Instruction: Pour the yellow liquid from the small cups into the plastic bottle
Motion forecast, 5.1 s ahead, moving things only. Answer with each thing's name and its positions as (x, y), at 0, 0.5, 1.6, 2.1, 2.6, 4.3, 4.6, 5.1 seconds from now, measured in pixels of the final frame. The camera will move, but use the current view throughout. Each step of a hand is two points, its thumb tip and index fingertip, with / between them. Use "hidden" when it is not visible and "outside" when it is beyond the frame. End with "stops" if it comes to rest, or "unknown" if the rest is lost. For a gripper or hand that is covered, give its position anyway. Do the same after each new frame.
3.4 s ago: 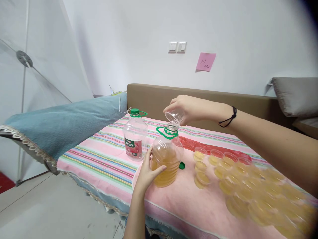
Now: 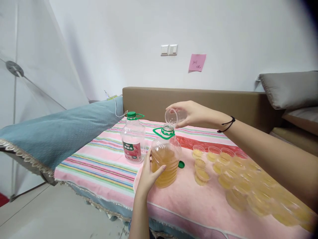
small clear plastic cup: (175, 117) (179, 118) outside outside outside outside hidden hidden
small clear plastic cup: (201, 176) (201, 176) (201, 176) (201, 176) (201, 176) (204, 152) (197, 128) (180, 122)
right hand: (175, 125)/(166, 114) (179, 126)/(173, 113) outside outside outside (202, 154)/(202, 140) (193, 132)/(193, 118) (178, 128)/(176, 114)

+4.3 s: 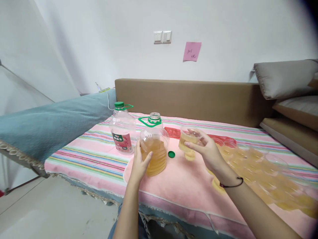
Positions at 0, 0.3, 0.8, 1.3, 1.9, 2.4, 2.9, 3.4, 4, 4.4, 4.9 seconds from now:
small clear plastic cup: (188, 140) (181, 117) (166, 112) (163, 110) (164, 109) (164, 108) (164, 107) (163, 107) (162, 107) (161, 108) (159, 106)
right hand: (184, 142)/(188, 129) (176, 120)/(178, 107) (162, 117)/(162, 103) (161, 118)/(159, 104) (163, 118)/(158, 103) (164, 116)/(157, 103) (165, 115)/(156, 103) (165, 114)/(155, 103) (166, 112)/(155, 104) (167, 112)/(153, 104) (162, 110)/(150, 107)

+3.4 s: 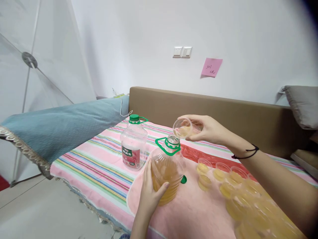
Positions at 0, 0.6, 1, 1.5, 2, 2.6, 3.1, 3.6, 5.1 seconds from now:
small clear plastic cup: (186, 128) (185, 128) (184, 128) (182, 127) (179, 126) (176, 127) (175, 127) (176, 126) (181, 128)
right hand: (188, 137)/(177, 122) (190, 135)/(176, 123) (191, 135)/(175, 124) (186, 132)/(172, 126) (182, 130)/(166, 126) (176, 131)/(162, 129) (175, 130)/(161, 130) (175, 129)/(161, 128) (184, 128)/(168, 127)

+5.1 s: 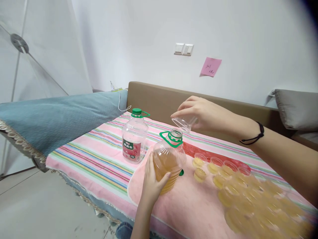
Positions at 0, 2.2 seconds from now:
left hand: (168, 170)/(152, 153) (171, 163)/(157, 145)

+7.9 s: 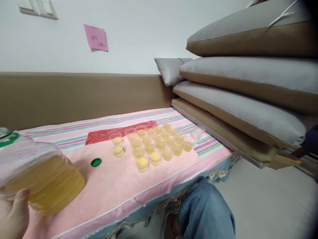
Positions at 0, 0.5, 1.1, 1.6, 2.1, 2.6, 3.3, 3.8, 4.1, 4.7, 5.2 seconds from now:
small clear plastic cup: (118, 150) (118, 150) (118, 150) (118, 156) (112, 158) (79, 139) (30, 135) (20, 130) (22, 129) (22, 127) (23, 127)

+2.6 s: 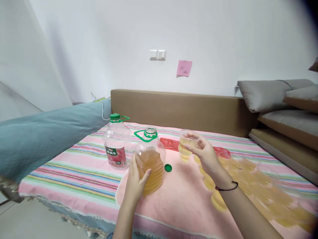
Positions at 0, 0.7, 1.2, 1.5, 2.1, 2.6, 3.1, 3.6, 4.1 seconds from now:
small clear plastic cup: (187, 141) (164, 128) (162, 124) (162, 123) stops
right hand: (184, 144)/(188, 134) (160, 133)/(163, 121) (158, 132)/(160, 120) (159, 132)/(159, 119) (159, 132)/(159, 118) (160, 131)/(158, 118) (160, 130)/(158, 117) stops

